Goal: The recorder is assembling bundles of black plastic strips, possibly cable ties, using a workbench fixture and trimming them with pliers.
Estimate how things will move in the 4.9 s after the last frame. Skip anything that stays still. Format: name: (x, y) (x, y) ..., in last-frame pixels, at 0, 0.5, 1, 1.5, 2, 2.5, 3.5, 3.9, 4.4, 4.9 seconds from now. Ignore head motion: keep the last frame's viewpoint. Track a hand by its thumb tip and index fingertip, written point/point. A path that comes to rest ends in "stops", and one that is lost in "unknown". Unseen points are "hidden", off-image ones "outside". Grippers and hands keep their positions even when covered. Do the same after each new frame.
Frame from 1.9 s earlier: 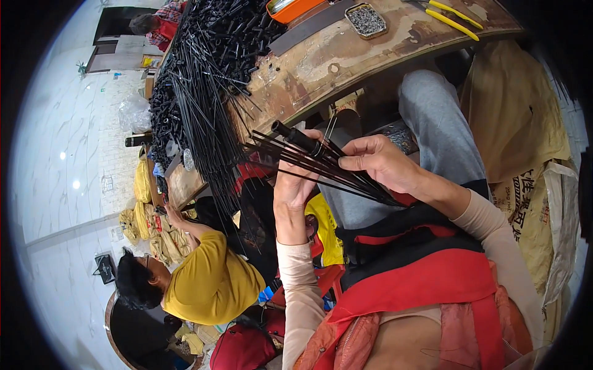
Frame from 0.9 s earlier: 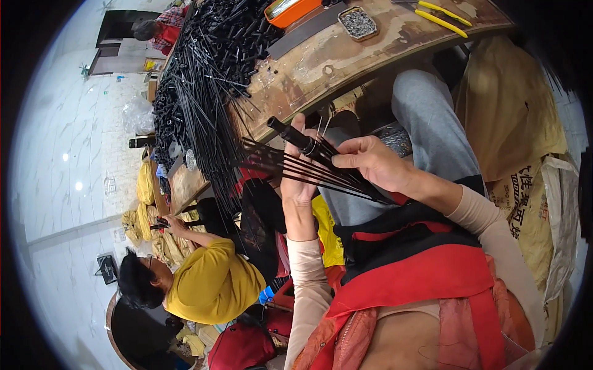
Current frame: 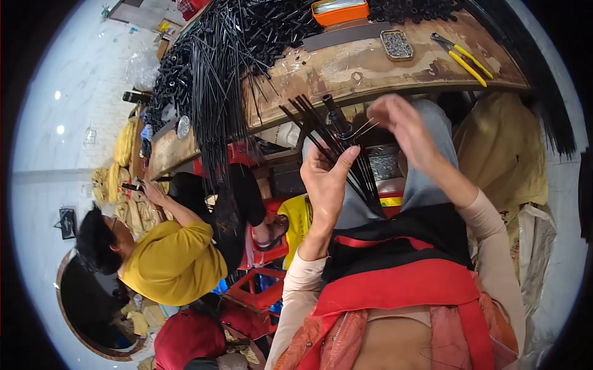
left hand: (355, 148)/(342, 138) (364, 150)/(351, 141) (364, 150)/(352, 137) (356, 147)/(345, 141) (352, 139)/(342, 132) (344, 138)/(338, 129) (350, 143)/(341, 134) (348, 139)/(347, 132) (354, 141)/(351, 137) (355, 148)/(355, 140)
right hand: (388, 112)/(371, 108) (357, 127)/(329, 101) (355, 126)/(331, 98) (368, 165)/(367, 154) (358, 155)/(363, 150) (357, 148)/(356, 142) (355, 153)/(357, 151) (355, 147)/(356, 143) (357, 153)/(358, 150) (358, 157)/(353, 153)

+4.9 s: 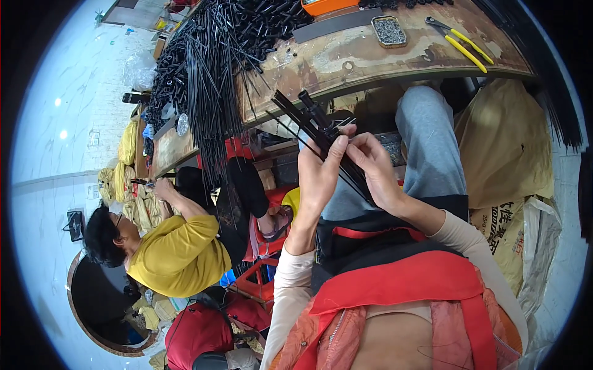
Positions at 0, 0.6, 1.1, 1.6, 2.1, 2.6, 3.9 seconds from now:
bundle of black ribs with plastic hub: (326, 141) (335, 147) (356, 152) (341, 126) (342, 148) (345, 144) (360, 158)
yellow-handled pliers: (456, 40) (456, 40) (459, 41) (416, 137) (408, 155) (404, 152) (401, 152)
left hand: (344, 139)/(345, 131) (352, 146)/(364, 147) (376, 159)/(379, 147) (361, 123)/(367, 114) (360, 151)/(373, 132) (365, 147)/(372, 124) (376, 156)/(382, 133)
right hand: (350, 148)/(345, 144) (366, 177)/(355, 176) (457, 50)/(464, 32) (425, 146)/(411, 128) (429, 161)/(399, 132) (423, 156)/(395, 126) (417, 179)/(412, 153)

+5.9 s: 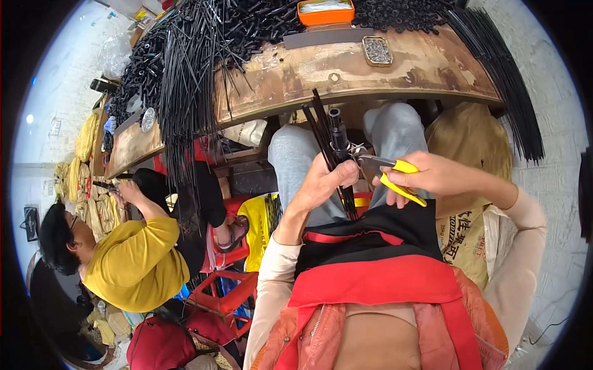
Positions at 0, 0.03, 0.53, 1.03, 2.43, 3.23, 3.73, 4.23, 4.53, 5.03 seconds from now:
bundle of black ribs with plastic hub: (335, 154) (335, 155) (332, 156) (334, 158) (324, 149) (325, 151) (335, 156) (336, 156) (327, 150) (331, 148)
yellow-handled pliers: (391, 171) (391, 171) (394, 174) (398, 174) (386, 145) (383, 147) (394, 174) (395, 175) (382, 152) (391, 158)
left hand: (354, 166)/(353, 157) (354, 166)/(353, 157) (352, 171)/(351, 166) (352, 174)/(350, 168) (348, 150)/(345, 160) (349, 152)/(345, 163) (356, 161)/(354, 167) (354, 160)/(352, 164) (352, 152)/(351, 148) (353, 150)/(359, 137)
right hand: (389, 176)/(387, 190) (390, 175)/(389, 190) (389, 177)/(398, 202) (395, 177)/(407, 201) (404, 149)/(374, 123) (403, 146)/(372, 118) (400, 201)/(386, 176) (401, 202)/(395, 186) (405, 176)/(393, 152) (407, 176)/(397, 157)

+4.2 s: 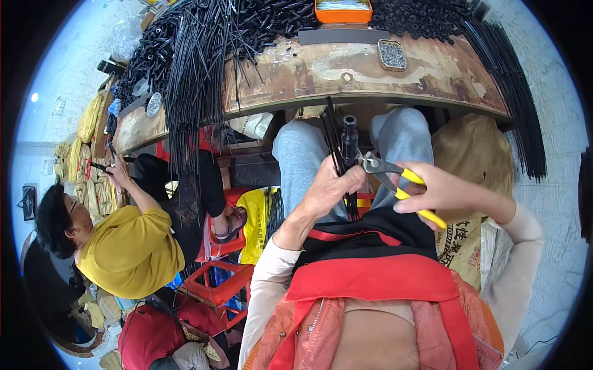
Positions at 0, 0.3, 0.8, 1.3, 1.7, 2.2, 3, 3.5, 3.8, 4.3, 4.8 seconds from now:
bundle of black ribs with plastic hub: (344, 157) (335, 150) (339, 149) (339, 156) (340, 155) (320, 137) (339, 148) (337, 158) (335, 164) (336, 159) (340, 156)
yellow-handled pliers: (400, 180) (389, 157) (398, 164) (387, 173) (392, 176) (405, 105) (414, 35) (389, 129) (384, 136) (388, 136) (390, 173)
left hand: (361, 163)/(358, 166) (360, 154)/(359, 150) (361, 153)/(368, 140) (361, 166)/(362, 155) (364, 168)/(361, 160) (337, 134)/(338, 117) (354, 148)/(362, 137) (326, 154)/(359, 131) (323, 161)/(358, 136) (328, 154)/(360, 133) (327, 148)/(364, 153)
right hand: (404, 208)/(399, 191) (410, 182)/(400, 158) (412, 183)/(404, 163) (393, 188)/(390, 183) (396, 186)/(398, 195) (407, 110)/(405, 98) (398, 42)/(396, 46) (363, 149)/(359, 152) (360, 157)/(356, 158) (360, 152)/(359, 149) (396, 185)/(388, 174)

